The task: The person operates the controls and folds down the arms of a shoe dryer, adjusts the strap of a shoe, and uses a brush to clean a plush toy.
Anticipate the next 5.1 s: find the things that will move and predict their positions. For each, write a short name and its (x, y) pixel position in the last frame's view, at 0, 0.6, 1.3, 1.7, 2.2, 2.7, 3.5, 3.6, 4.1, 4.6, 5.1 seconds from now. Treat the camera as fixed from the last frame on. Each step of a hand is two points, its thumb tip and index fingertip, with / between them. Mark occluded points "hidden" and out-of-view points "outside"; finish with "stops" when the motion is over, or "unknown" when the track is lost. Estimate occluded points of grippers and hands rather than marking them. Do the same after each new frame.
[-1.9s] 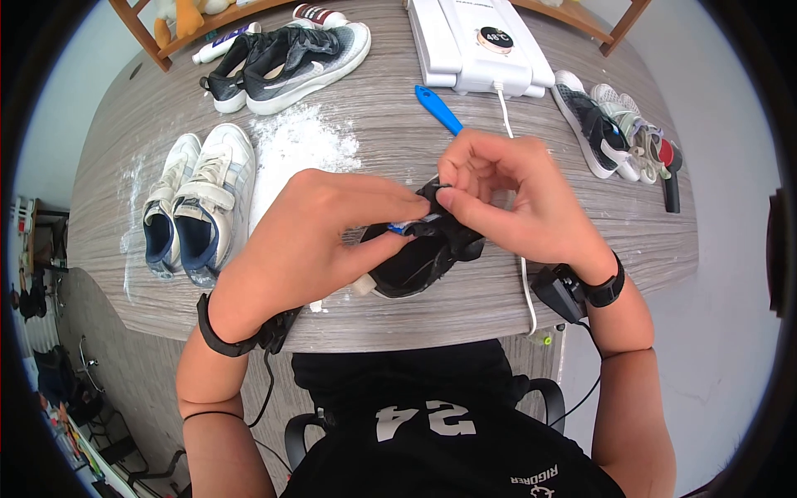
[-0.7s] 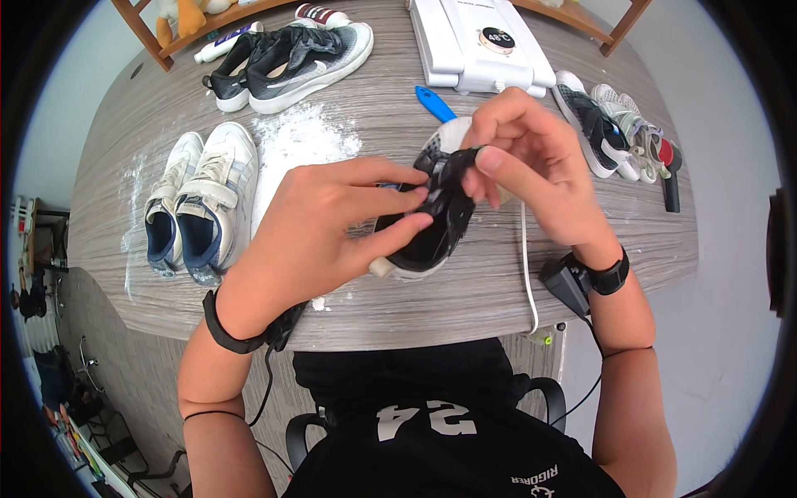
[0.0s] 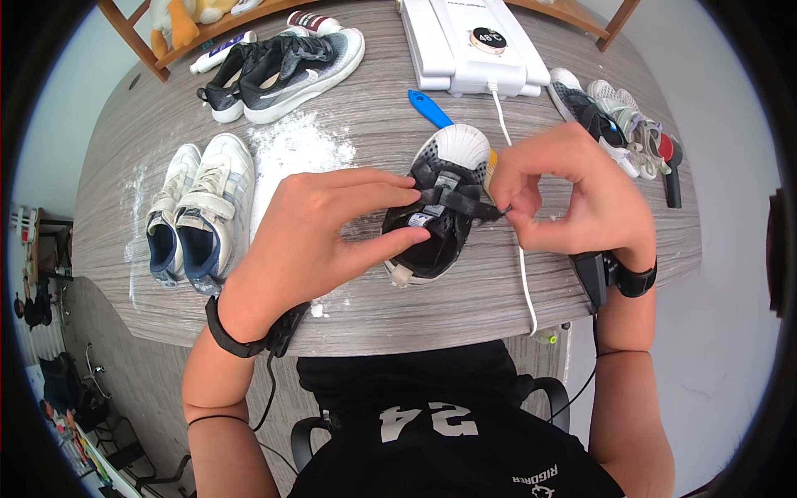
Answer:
black sneaker with white shell toe: (438, 205) (431, 202) (428, 205) (429, 202) (433, 201) (406, 201) (400, 200) (402, 202) (403, 187) (370, 164) (370, 164)
blue and yellow brush: (446, 122) (446, 122) (446, 122) (446, 122) (446, 122) (446, 122) (507, 148) (496, 150) (489, 148) (497, 154) (488, 162)
left hand: (406, 235)/(409, 197) (404, 234)/(406, 197) (405, 196)/(411, 179) (404, 199)/(416, 182) (409, 221)/(418, 175) (407, 244)/(386, 217) (400, 225)/(386, 183) (404, 234)/(387, 183) (388, 205)/(391, 180) (399, 216)/(408, 185) (408, 222)/(414, 207)
right hand: (526, 219)/(521, 209) (482, 255)/(485, 251) outside outside outside (473, 166)/(484, 140) (459, 153)/(448, 157) (452, 159)/(448, 162) (443, 165)/(449, 173) (457, 157)/(443, 175) (447, 185)/(436, 189)

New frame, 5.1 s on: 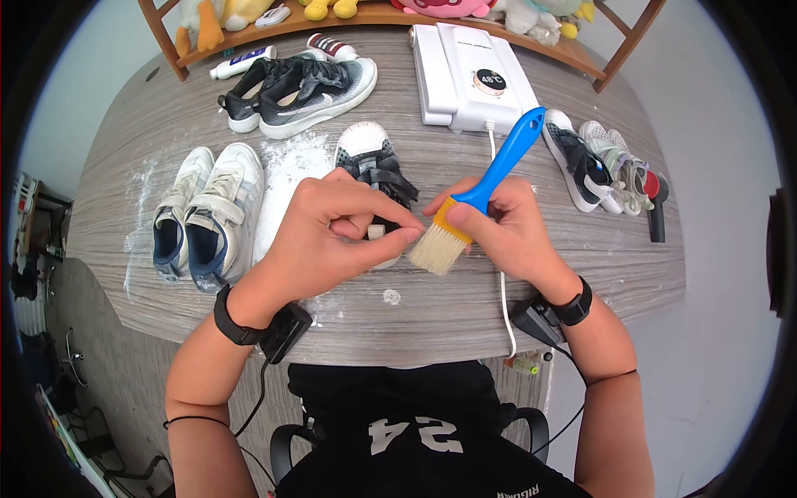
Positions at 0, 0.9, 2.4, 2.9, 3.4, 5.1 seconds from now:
blue and yellow brush: (479, 194) (464, 194) (454, 210) stops
left hand: (405, 243)/(411, 230) (391, 222)/(393, 226) unknown
right hand: (442, 213)/(431, 216) (435, 207)/(455, 214) (691, 459)/(705, 448) (716, 440)/(736, 412) unknown

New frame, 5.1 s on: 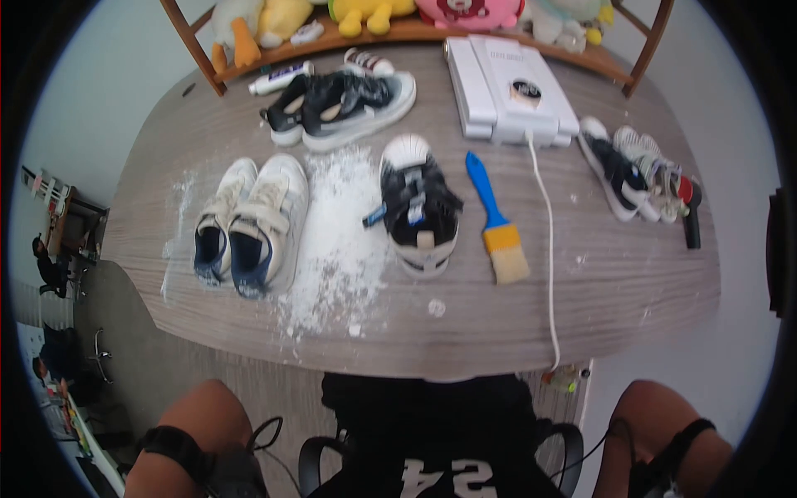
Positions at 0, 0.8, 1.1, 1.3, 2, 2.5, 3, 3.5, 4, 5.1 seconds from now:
black sneaker with white shell toe: (418, 205) (418, 205) (418, 205) (418, 205) (441, 238) (444, 257) stops
blue and yellow brush: (496, 218) (493, 217) (499, 221) (520, 197) (539, 163) (532, 174) (526, 173) stops

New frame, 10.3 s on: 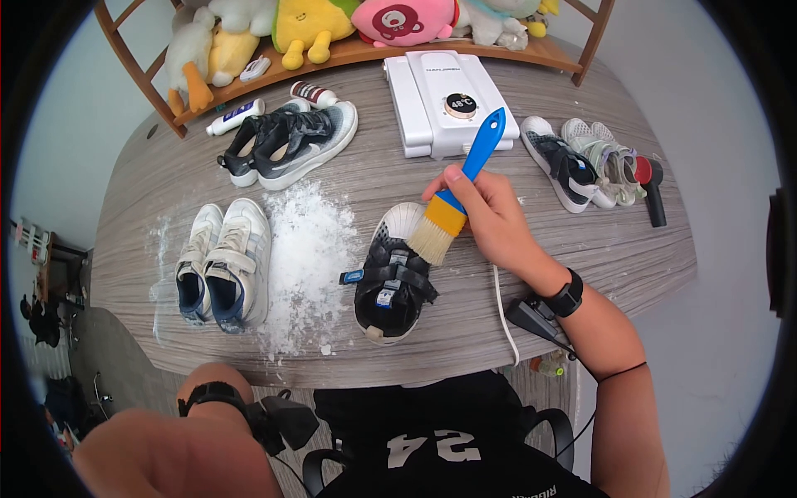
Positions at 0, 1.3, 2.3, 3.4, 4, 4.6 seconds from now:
blue and yellow brush: (456, 189) (468, 173) (473, 195) (457, 190) stops
left hand: outside/(221, 460) (435, 225)/(444, 220) (464, 232)/(453, 233) outside unknown

